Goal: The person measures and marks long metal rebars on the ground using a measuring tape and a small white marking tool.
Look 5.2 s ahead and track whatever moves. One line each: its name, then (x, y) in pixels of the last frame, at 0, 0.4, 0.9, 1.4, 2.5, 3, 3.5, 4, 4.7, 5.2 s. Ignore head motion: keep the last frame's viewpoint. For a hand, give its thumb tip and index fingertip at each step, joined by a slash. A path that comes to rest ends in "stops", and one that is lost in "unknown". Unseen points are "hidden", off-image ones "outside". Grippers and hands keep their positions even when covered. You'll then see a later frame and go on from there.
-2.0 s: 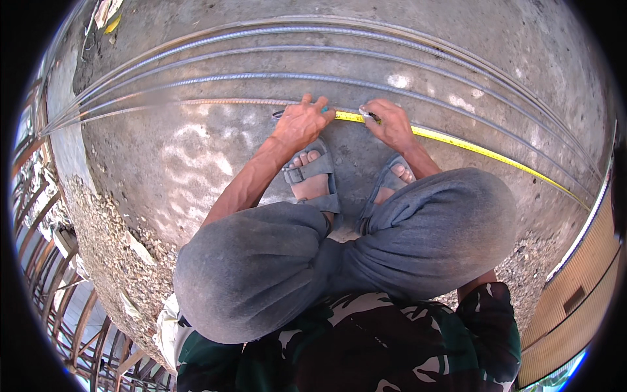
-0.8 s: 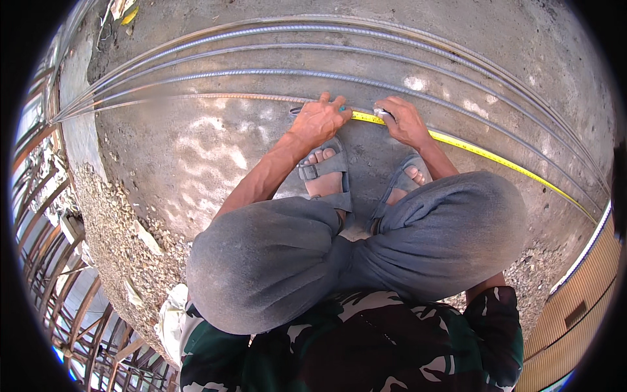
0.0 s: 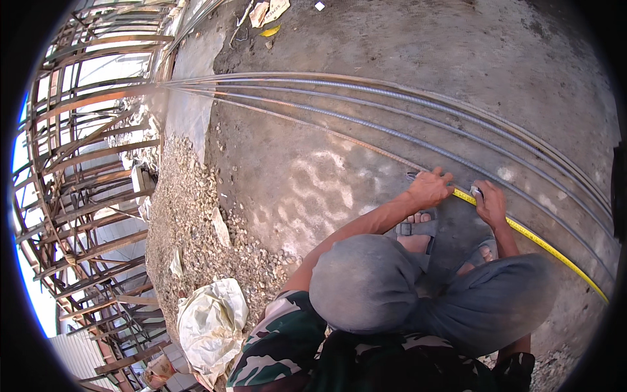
teal tape measure with yellow blade: (446, 187) (442, 183) (438, 185) (399, 170) (381, 146) (372, 142) (389, 157) (404, 169) stops
small white marking tool: (475, 190) (476, 189) (486, 192) (505, 209) (482, 322) (543, 313) (548, 301) (521, 236) (474, 194) (473, 193)
left hand: (442, 194)/(448, 190) (436, 191)/(446, 181) (436, 187)/(441, 181) (396, 176)/(407, 163) (378, 147)/(394, 138) (369, 148)/(384, 138) (388, 166)/(402, 155) (396, 173)/(410, 162) (397, 173)/(425, 171) (398, 172)/(424, 174)
right hand: (480, 196)/(477, 187) (475, 192)/(476, 185) (486, 194)/(488, 187) (505, 213)/(509, 204) (483, 321)/(480, 324) (544, 315)/(544, 316) (551, 306)/(551, 307) (519, 235)/(521, 231) (474, 196)/(472, 190) (473, 195)/(471, 189)

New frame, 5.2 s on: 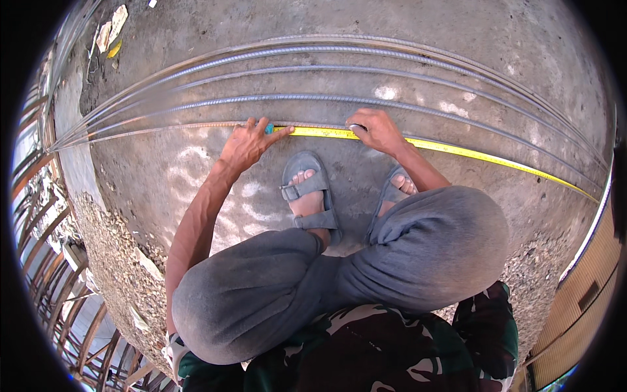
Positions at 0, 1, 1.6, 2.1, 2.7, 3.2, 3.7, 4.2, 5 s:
teal tape measure with yellow blade: (268, 129) (271, 127) (272, 126) (285, 128) (291, 122) (290, 125) (287, 126) (282, 126) (270, 128)
small white marking tool: (354, 126) (353, 126) (353, 124) (357, 125) (361, 118) (381, 119) (377, 126) (373, 126) (367, 123)
left hand: (261, 138)/(290, 128) (265, 135)/(291, 125) (268, 133)/(293, 125) (285, 131)/(296, 126) (290, 128)/(302, 124) (286, 130)/(301, 125) (279, 132)/(299, 124) (278, 133)/(296, 128) (266, 134)/(291, 127)
right hand: (354, 129)/(349, 124) (354, 126)/(348, 122) (355, 124)/(351, 120) (359, 121)/(357, 119) (363, 117)/(361, 114) (378, 120)/(377, 114) (375, 125)/(375, 119) (370, 125)/(370, 121) (364, 126)/(365, 120)

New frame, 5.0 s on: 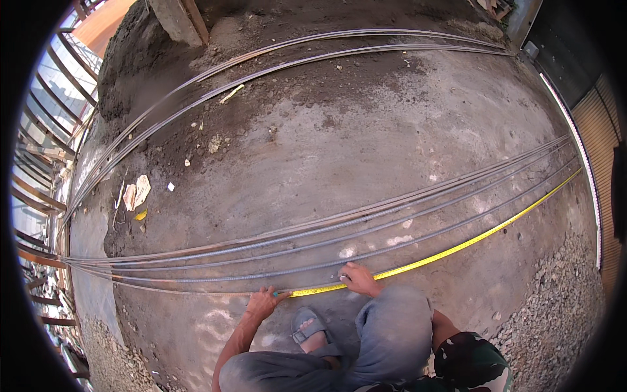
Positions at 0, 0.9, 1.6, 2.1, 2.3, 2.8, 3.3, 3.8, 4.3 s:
teal tape measure with yellow blade: (275, 295) (269, 294) (255, 300) (236, 299) (231, 299) (207, 297) (198, 308) (160, 303) (121, 289)
left hand: (273, 299)/(290, 293) (263, 300)/(284, 294) (252, 305)/(252, 297) (234, 305)/(234, 295) (229, 305)/(229, 296) (206, 303)/(206, 293) (191, 314)/(194, 304) (157, 306)/(160, 298) (119, 293)/(120, 284)
right hand: (341, 279)/(341, 275) (358, 290)/(360, 279) (391, 317)/(391, 314) (390, 314)/(391, 312) (391, 314)/(391, 312) (393, 311)/(392, 310) (468, 326)/(469, 326) unknown

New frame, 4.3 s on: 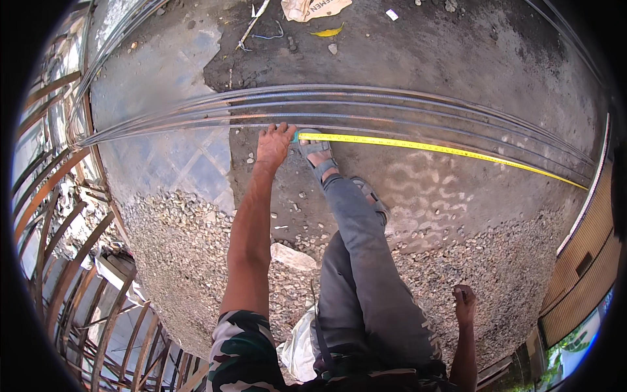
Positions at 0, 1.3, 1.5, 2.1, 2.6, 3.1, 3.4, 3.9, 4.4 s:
teal tape measure with yellow blade: (293, 137) (264, 133) (261, 127) (259, 122) (254, 115) (236, 118) (239, 126) (227, 129) (220, 128)
left hand: (287, 143)/(291, 130) (259, 138)/(267, 128) (259, 130)/(263, 121) (257, 125)/(259, 117) (253, 118)/(258, 111) (237, 123)/(242, 115) (235, 131)/(237, 123) (224, 134)/(226, 126) (218, 133)/(221, 125)
right hand: (458, 289)/(456, 288) (341, 211)/(342, 210) (314, 218)/(316, 217) (281, 226)/(285, 225) (277, 217)/(283, 217) (326, 237)/(331, 238) (335, 238)/(339, 240) (342, 243)/(343, 245) (354, 223)/(359, 220)

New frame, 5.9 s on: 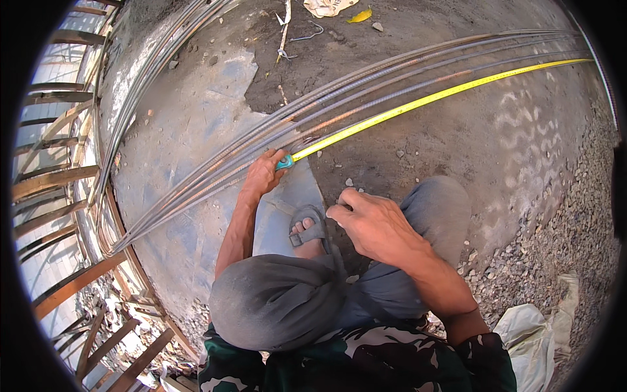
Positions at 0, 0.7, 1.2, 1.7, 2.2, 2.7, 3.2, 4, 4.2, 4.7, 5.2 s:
teal tape measure with yellow blade: (284, 163) (251, 178) (239, 185) (216, 196) (210, 201) (210, 201) (210, 201) (220, 199) (220, 201) (209, 208) (213, 204)
small white marking tool: hidden (344, 219) (342, 216) (342, 211) (338, 210) (330, 205) (330, 206) (233, 189) hidden hidden hidden
left hand: (283, 173)/(285, 156) (251, 187)/(252, 172) (238, 193)/(238, 178) (216, 204)/(215, 190) (209, 209)/(208, 195) (209, 209)/(209, 195) (210, 209)/(210, 194) (217, 210)/(218, 195) (216, 211)/(216, 200) (208, 215)/(206, 203) (210, 213)/(209, 198)
right hand: (352, 227)/(340, 217) (354, 219)/(340, 211) (351, 215)/(340, 207) (348, 212)/(336, 202) (345, 210)/(331, 202) (336, 205)/(324, 198) (333, 205)/(321, 197) (236, 194)/(240, 190) (245, 213)/(248, 208) (220, 211)/(221, 201) (225, 246)/(225, 239)

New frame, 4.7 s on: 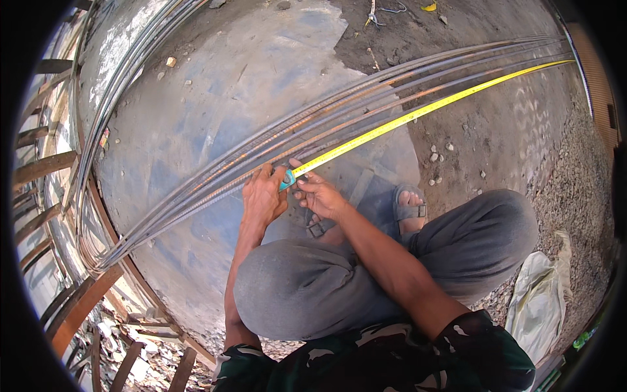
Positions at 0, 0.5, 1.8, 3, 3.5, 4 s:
small white marking tool: hidden hidden (342, 128) (354, 109) (387, 146) (387, 153)
right hand: (297, 183)/(291, 172) (287, 230)/(283, 222) (343, 131)/(339, 125) (354, 111)/(349, 106) (388, 146)/(378, 129) (387, 155)/(380, 132)

